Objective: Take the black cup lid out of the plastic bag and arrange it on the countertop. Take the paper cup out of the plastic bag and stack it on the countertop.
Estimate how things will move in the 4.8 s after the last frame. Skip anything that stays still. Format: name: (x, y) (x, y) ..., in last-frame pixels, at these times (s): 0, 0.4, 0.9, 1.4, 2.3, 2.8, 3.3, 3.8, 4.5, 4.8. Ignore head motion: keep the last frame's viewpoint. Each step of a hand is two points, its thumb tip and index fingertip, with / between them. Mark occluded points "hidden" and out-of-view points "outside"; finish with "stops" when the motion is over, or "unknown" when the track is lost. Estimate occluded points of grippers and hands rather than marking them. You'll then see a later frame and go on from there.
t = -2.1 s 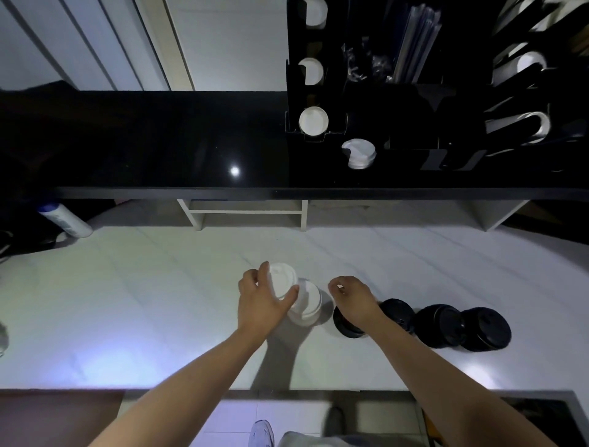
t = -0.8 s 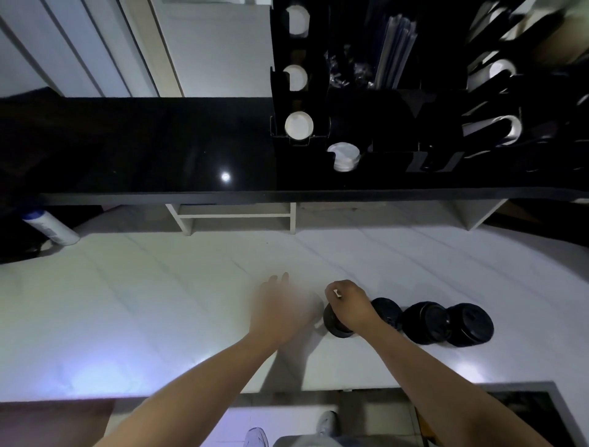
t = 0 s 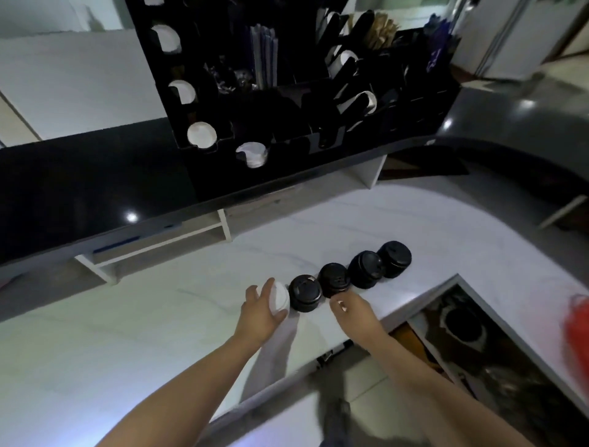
left hand: (286, 312)/(271, 281) (331, 310)/(324, 286) (558, 337)/(550, 317) outside outside outside outside outside outside outside
right hand: (334, 302)/(330, 307) (386, 303)/(379, 304) outside outside outside outside outside outside outside outside

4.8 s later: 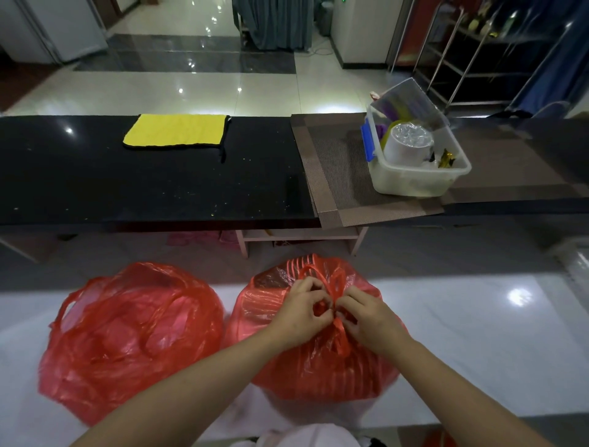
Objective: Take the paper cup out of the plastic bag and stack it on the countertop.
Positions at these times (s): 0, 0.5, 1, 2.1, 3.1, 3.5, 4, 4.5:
left hand: (334, 310)/(332, 309) (332, 310)/(333, 303) (329, 319)/(330, 315) (267, 313)/(264, 306) (308, 315)/(320, 306) (320, 318)/(317, 311) (323, 304)/(334, 288) (286, 296)/(292, 285)
right hand: (339, 311)/(339, 308) (343, 311)/(346, 308) (345, 310)/(343, 309) (366, 333)/(361, 324) (345, 319)/(343, 311) (352, 321)/(350, 319) (386, 303)/(383, 306) (420, 321)/(413, 319)

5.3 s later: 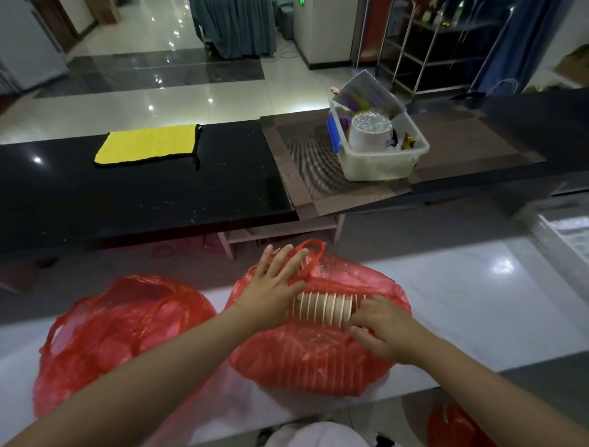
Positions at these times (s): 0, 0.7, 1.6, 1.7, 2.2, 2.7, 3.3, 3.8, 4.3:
red plastic bag of cups: (318, 324) (318, 329) (311, 332) (312, 332) (314, 332) (314, 328) (307, 331) (312, 346) (312, 346)
stack of black paper cups: hidden hidden (288, 273) (288, 273) (288, 273) (289, 264) (305, 270) (316, 282) (299, 327)
tall stack of brown paper cups: (324, 309) (324, 309) (291, 298) (295, 300) (303, 303) (311, 309) stops
left hand: (281, 308)/(298, 289) (261, 278)/(255, 275) (254, 285)/(257, 254) (249, 293)/(266, 255) (270, 311)/(281, 276) (277, 287)/(283, 264) (289, 251)/(295, 241) (286, 279)/(288, 251) (274, 349)/(239, 293)
right hand: (352, 327)/(357, 335) (343, 307)/(341, 303) (311, 309)/(313, 279) (318, 313)/(317, 280) (305, 296)/(313, 277) (292, 273)/(298, 266) (317, 278)/(323, 262) (337, 281)/(347, 266) (331, 313)/(332, 299)

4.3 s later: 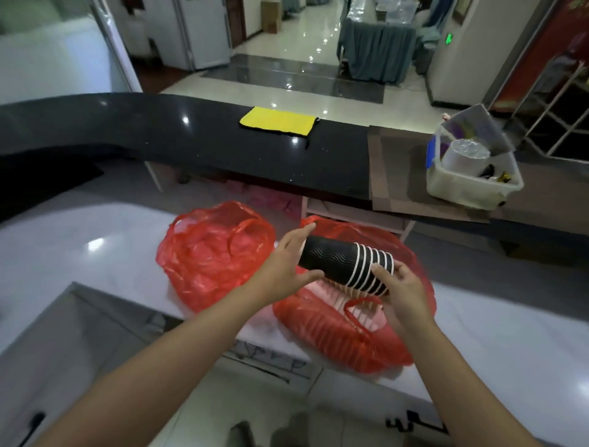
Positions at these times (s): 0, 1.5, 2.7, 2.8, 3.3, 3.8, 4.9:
stack of black paper cups: (346, 264) outside outside outside outside outside hidden
left hand: (321, 273)/(313, 224) outside outside outside outside outside (284, 323)/(292, 324)
right hand: (373, 269)/(378, 262) outside outside outside outside outside (330, 339)/(325, 330)

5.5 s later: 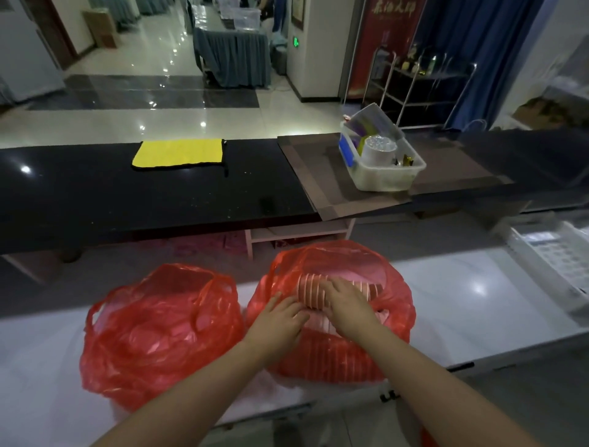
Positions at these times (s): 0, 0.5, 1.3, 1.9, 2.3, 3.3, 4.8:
red plastic bag of cups: (331, 312) (336, 314) (335, 323) (340, 324) (338, 321) (348, 323) outside
tall stack of brown paper cups: (329, 291) (322, 292) (338, 298) (352, 295) (363, 295) (319, 296) outside
left hand: (296, 336)/(301, 329) (284, 332)/(286, 326) (280, 396)/(276, 376) (336, 327)/(343, 289) (353, 317)/(369, 279) (295, 284)/(287, 273) unknown
right hand: (326, 308)/(320, 282) (320, 311)/(319, 273) (334, 364)/(334, 351) (365, 299)/(361, 298) (380, 301)/(367, 287) (340, 317)/(341, 280) outside

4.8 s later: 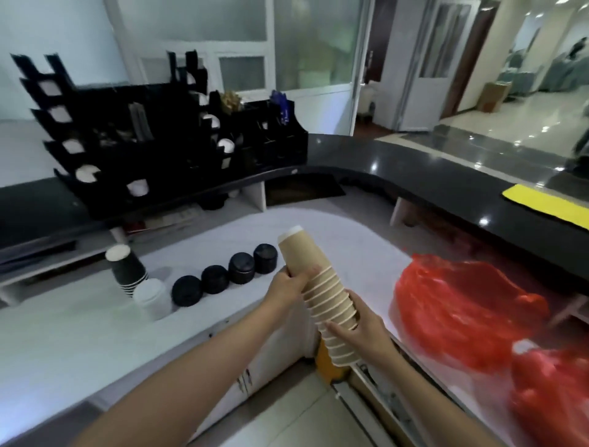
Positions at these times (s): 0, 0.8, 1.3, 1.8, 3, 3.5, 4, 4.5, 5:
tall stack of brown paper cups: (316, 287) (184, 218) (170, 217) (163, 223) (146, 220) (158, 218) (159, 223) (154, 213) (182, 226)
pair of nested brown paper cups: hidden hidden hidden hidden (177, 237) (217, 241) (215, 243) (194, 238) (191, 242)
left hand: (321, 264)/(307, 266) (190, 209)/(168, 205) (179, 217)/(156, 207) (174, 222)/(149, 214) (161, 215)/(131, 211) (170, 211)/(144, 212) (172, 218)/(147, 217) (164, 204)/(141, 212) (192, 225)/(170, 216)
right hand: (325, 324)/(336, 294) (188, 244)/(195, 220) (170, 247)/(177, 226) (189, 249)/(192, 237) (189, 234)/(181, 232) (230, 229)/(224, 230) (221, 252)/(215, 236) (198, 249)/(193, 233) (212, 252)/(210, 241)

